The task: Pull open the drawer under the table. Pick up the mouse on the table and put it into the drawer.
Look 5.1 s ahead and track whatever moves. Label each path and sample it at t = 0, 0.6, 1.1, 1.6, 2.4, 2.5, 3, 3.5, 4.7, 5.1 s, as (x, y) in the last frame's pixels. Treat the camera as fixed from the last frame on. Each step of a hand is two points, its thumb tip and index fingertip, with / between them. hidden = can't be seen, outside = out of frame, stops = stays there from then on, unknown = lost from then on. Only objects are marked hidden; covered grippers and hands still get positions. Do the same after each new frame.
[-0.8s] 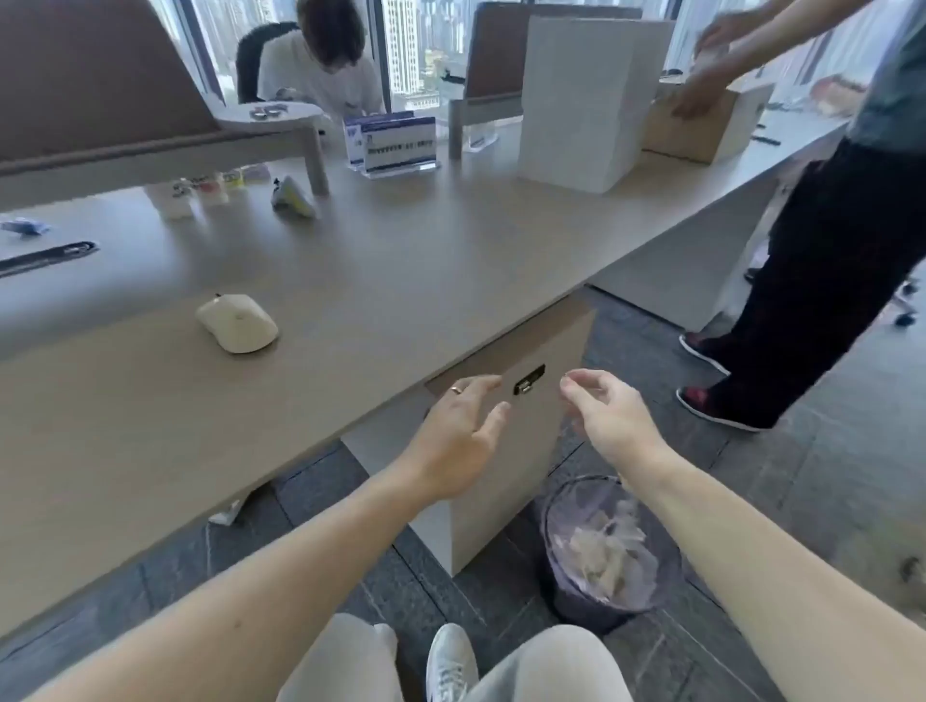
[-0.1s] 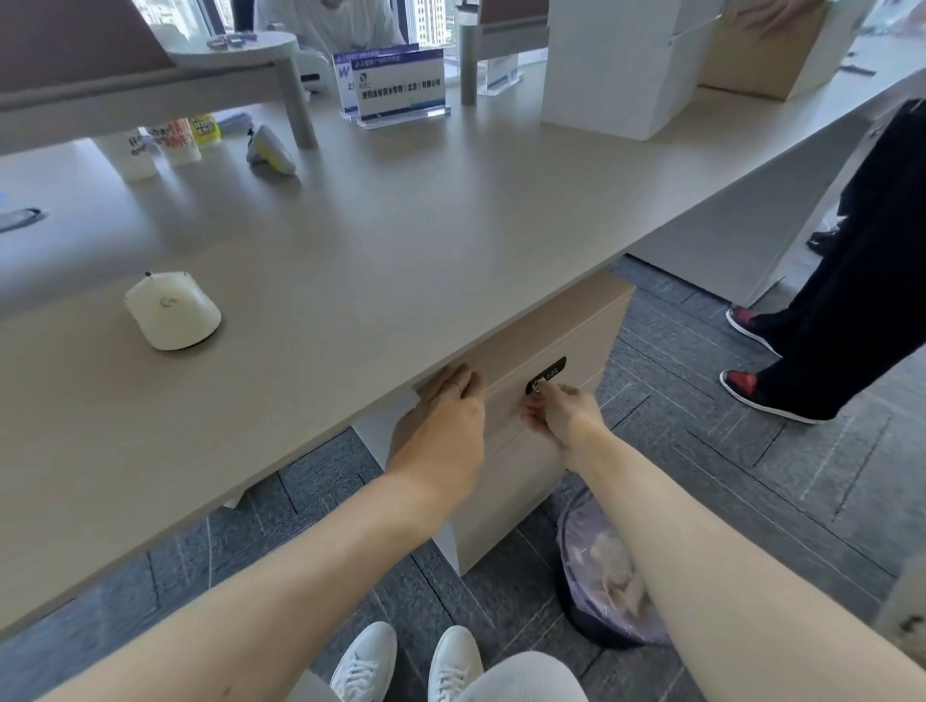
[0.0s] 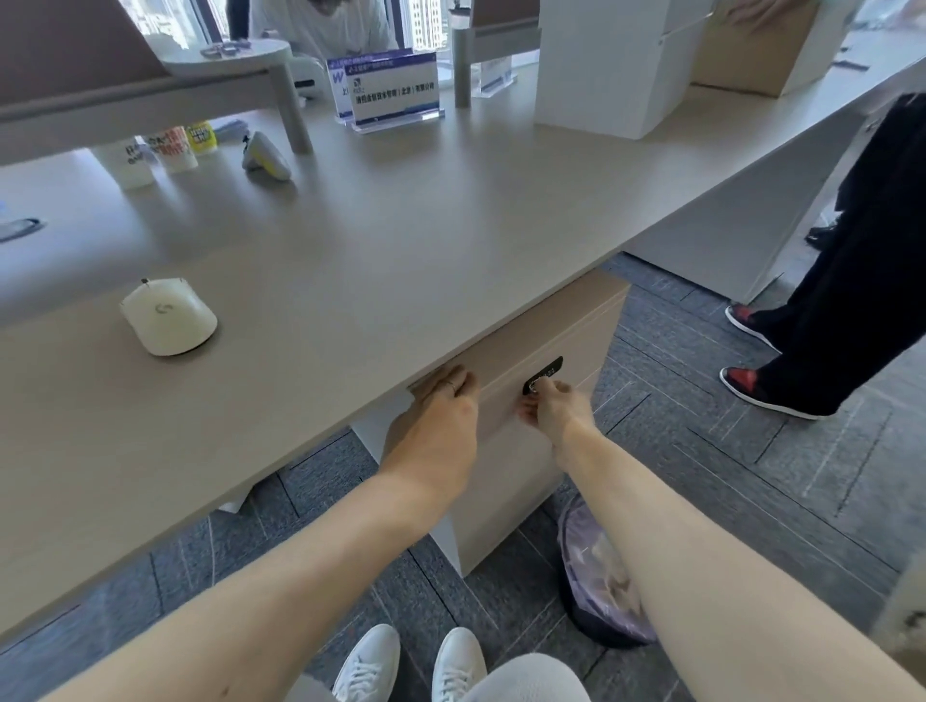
light wooden drawer with black lock: (548, 372) (629, 460) (732, 545) (735, 544) (753, 497) stops
white computer mouse: (169, 317) (169, 317) (169, 317) (169, 317) (169, 317) (169, 317) (148, 307) (151, 307) (738, 403) (642, 408)
left hand: (442, 411)/(472, 356) (425, 420)/(463, 410) (440, 438)/(468, 399) (441, 438)/(466, 396) outside outside outside outside (577, 433)/(556, 358) (556, 412)/(532, 342)
right hand: (539, 385)/(534, 393) (650, 468)/(631, 480) (755, 557)/(740, 573) (761, 563)/(737, 567) (687, 159)/(658, 211) (507, 139)/(506, 183) (74, 340)/(116, 278) (120, 323)/(116, 272) (711, 417)/(758, 360) (625, 420)/(660, 372)

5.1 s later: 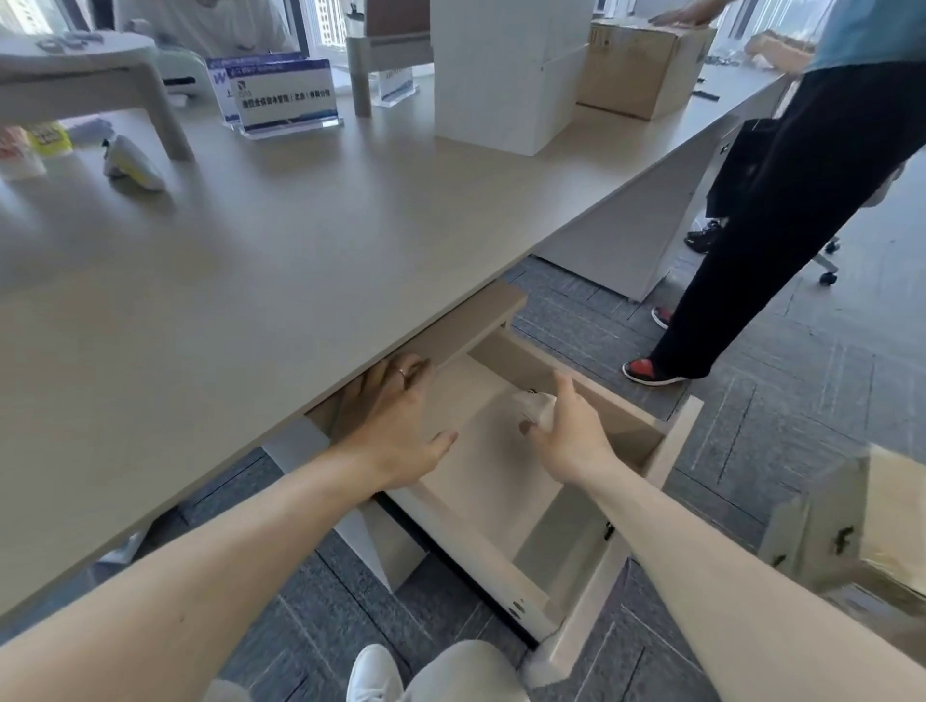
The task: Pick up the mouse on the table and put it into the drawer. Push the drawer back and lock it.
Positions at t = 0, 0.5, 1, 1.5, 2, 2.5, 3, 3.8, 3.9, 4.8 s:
light wooden drawer with black lock: (613, 557) (613, 557) (613, 557) (613, 557) (607, 533) (530, 472) (469, 433) (453, 380) stops
white computer mouse: (540, 412) (491, 409) (490, 409) (501, 422) (501, 422) (501, 422) hidden hidden hidden hidden
left hand: (457, 426)/(432, 358) (449, 433)/(433, 349) (452, 438)/(434, 351) (454, 438)/(433, 354) (462, 414)/(425, 363) (452, 413)/(431, 361) (440, 406)/(427, 359) (399, 417)/(427, 354) (399, 416)/(427, 354) (385, 417)/(425, 354)
right hand: (525, 425)/(556, 377) (491, 428)/(502, 386) (495, 435)/(493, 396) (591, 399)/(638, 351) (649, 477)/(610, 488) (572, 426)/(547, 431) (506, 393)/(504, 387) (459, 383)/(445, 371) (459, 384)/(445, 373) (466, 365)/(488, 363)

